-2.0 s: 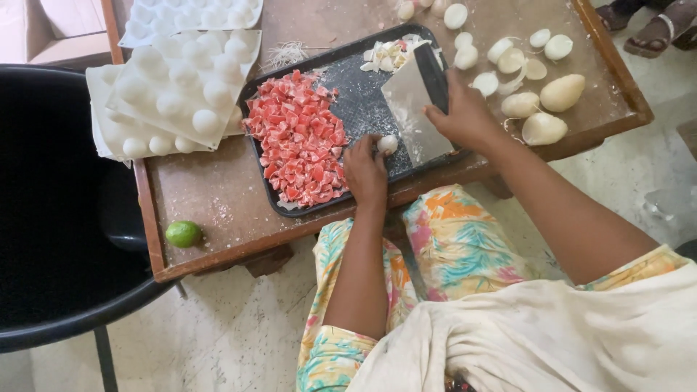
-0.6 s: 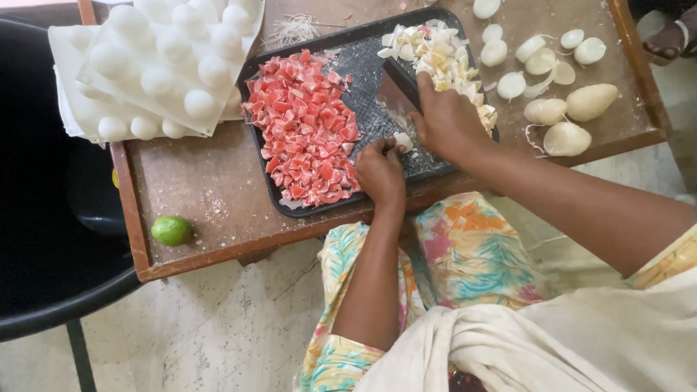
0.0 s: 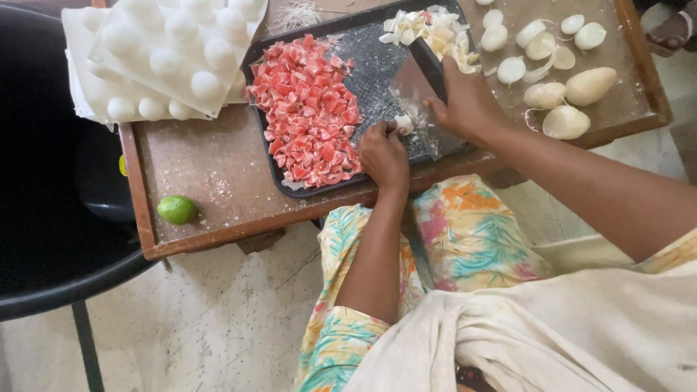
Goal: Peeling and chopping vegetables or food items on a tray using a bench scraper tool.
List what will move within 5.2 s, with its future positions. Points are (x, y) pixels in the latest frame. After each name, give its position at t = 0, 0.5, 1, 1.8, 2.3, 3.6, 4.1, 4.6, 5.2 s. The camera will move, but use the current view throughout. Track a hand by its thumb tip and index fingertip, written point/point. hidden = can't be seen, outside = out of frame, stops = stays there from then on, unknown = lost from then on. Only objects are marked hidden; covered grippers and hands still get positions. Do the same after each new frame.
metal bench scraper with black handle: (419, 78) (415, 77) hidden hidden (422, 88) (408, 97) (453, 91) (458, 92) (413, 108)
small white rounded lump: (403, 125) (401, 131) (401, 131) (401, 131) (401, 131) (401, 131) (394, 138) (399, 144) (393, 143)
left hand: (396, 132)/(393, 130) (374, 84)/(370, 87) (421, 33)/outside (395, 33)/(406, 18) (408, 31)/(413, 20) (369, 71)/(360, 43) (390, 149)/(389, 128) (399, 155)/(386, 138) (382, 152)/(381, 142)
right hand: (428, 101)/(446, 75) (424, 103)/(438, 71) (425, 103)/(436, 80) (411, 101)/(418, 74) (420, 97)/(420, 72) (413, 112)/(419, 82) (453, 94)/(479, 65) (456, 97)/(477, 72) (415, 116)/(432, 95)

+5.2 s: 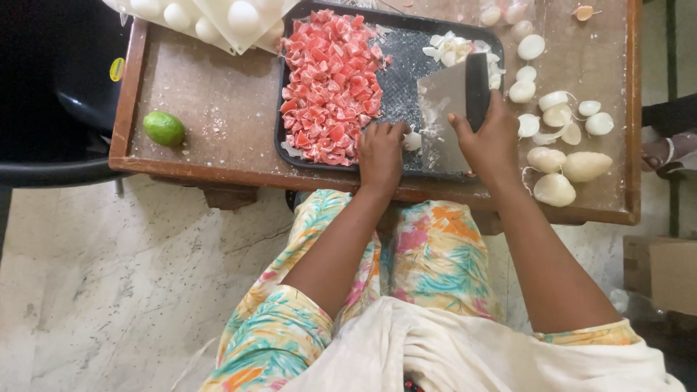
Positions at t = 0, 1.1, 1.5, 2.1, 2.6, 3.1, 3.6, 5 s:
metal bench scraper with black handle: (452, 109) (442, 95) (444, 93) (441, 93) (454, 107) hidden hidden (528, 148)
left hand: (403, 141)/(407, 132) (406, 142)/(404, 133) (407, 143)/(404, 134) (405, 138)/(404, 132) (491, 18)/outside (477, 43)/(480, 41) (490, 50)/(478, 45) (420, 140)/(420, 132)
right hand: (451, 116)/(474, 103) (441, 114)/(465, 100) (443, 113)/(467, 99) (443, 115)/(467, 98) (446, 109)/(461, 88) (449, 105)/(464, 84) (443, 109)/(458, 88) (525, 148)/(552, 142)

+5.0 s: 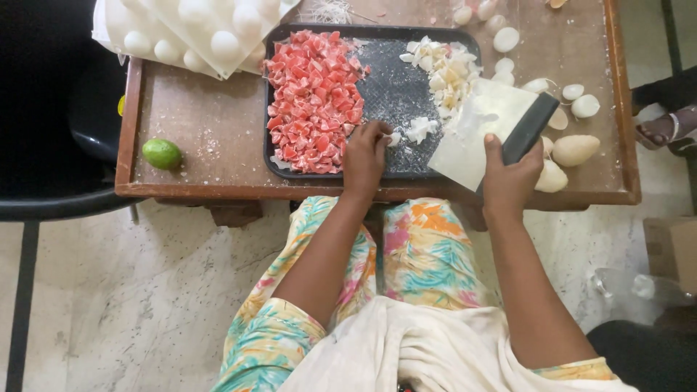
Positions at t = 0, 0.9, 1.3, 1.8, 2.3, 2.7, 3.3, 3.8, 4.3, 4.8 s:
metal bench scraper with black handle: (492, 136) (404, 101) (398, 99) (413, 94) (442, 99) (442, 97) (399, 92) (387, 92) (387, 86) (394, 88)
left hand: (390, 138)/(389, 130) (379, 144)/(378, 143) (379, 143)/(380, 143) (379, 138)/(378, 137) (403, 145)/(386, 128) (387, 148)/(394, 125) (380, 140)/(376, 139) (374, 137)/(374, 135) stops
right hand: (488, 137)/(515, 128) (412, 124)/(431, 104) (408, 121)/(425, 102) (419, 116)/(442, 93) (441, 106)/(463, 93) (443, 105)/(465, 91) (407, 115)/(426, 95) (395, 117)/(414, 90) (394, 108)/(411, 89) (397, 105)/(417, 89)

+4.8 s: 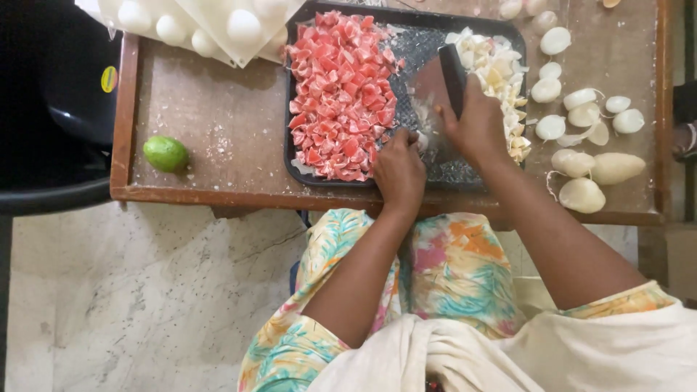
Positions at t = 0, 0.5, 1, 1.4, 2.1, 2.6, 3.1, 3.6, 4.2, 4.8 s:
metal bench scraper with black handle: (439, 87) (539, 151) (518, 133) (458, 96) (438, 98) (441, 96) (430, 89) (541, 107) (469, 117) (592, 106)
small white rounded lump: (420, 140) (425, 137) (429, 145) (427, 144) (427, 146) (431, 143) (435, 140) (438, 136) hidden hidden
left hand: (414, 142)/(414, 140) (426, 146)/(418, 128) (422, 145)/(425, 135) (416, 146)/(415, 131) (414, 147)/(413, 140) (412, 144)/(416, 148) (412, 144)/(418, 144) (423, 144)/(425, 142) (417, 134)/(418, 96) (424, 146)/(421, 112)
right hand: (440, 107)/(464, 90) (542, 151)/(566, 146) (519, 134)/(546, 122) (459, 117)/(484, 102) (445, 126)/(469, 101) (446, 120)/(472, 96) (442, 107)/(463, 85) (539, 114)/(586, 101) (479, 139)/(496, 116) (600, 109)/(622, 102)

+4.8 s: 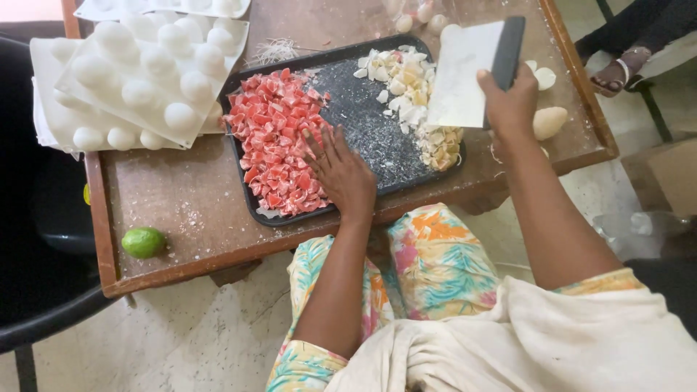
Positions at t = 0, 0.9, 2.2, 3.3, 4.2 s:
metal bench scraper with black handle: (474, 74) (439, 133) (423, 158) stops
curved white sliver: (489, 100) (489, 100) hidden (405, 114) (409, 140)
left hand: (349, 156)/(332, 128) (372, 196)/(378, 186) (304, 173)/(286, 147) (308, 174)/(287, 152) (310, 177)/(289, 154)
right hand: (480, 75)/(499, 61) (467, 138)/(463, 128) (480, 118)/(485, 106) (420, 83)/(413, 94) (418, 62)/(411, 65)

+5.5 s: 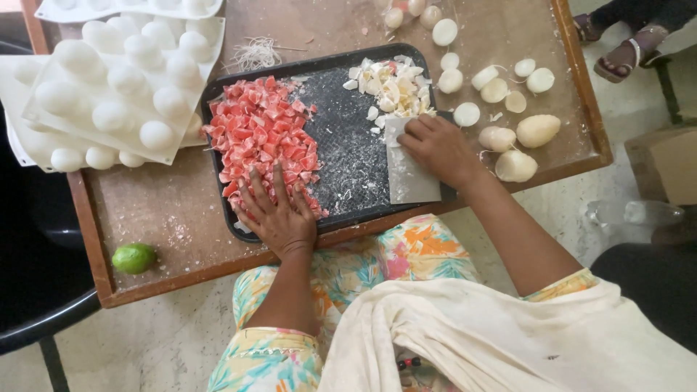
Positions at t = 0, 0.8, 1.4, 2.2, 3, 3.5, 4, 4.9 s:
metal bench scraper with black handle: (418, 163) (418, 163) (418, 163) (418, 163) (418, 163) (418, 163) (422, 155) (371, 134)
small white half-round piece: (524, 68) (524, 68) (524, 68) (524, 68) (532, 70) (378, 149) (357, 166) (357, 166)
right hand: (406, 150)/(404, 142) (501, 120)/(497, 112) (493, 118)/(499, 108) (492, 111)/(502, 105) (524, 85)/(525, 64) (377, 149)/(378, 137) (432, 128)/(441, 110) (376, 135)/(387, 116)

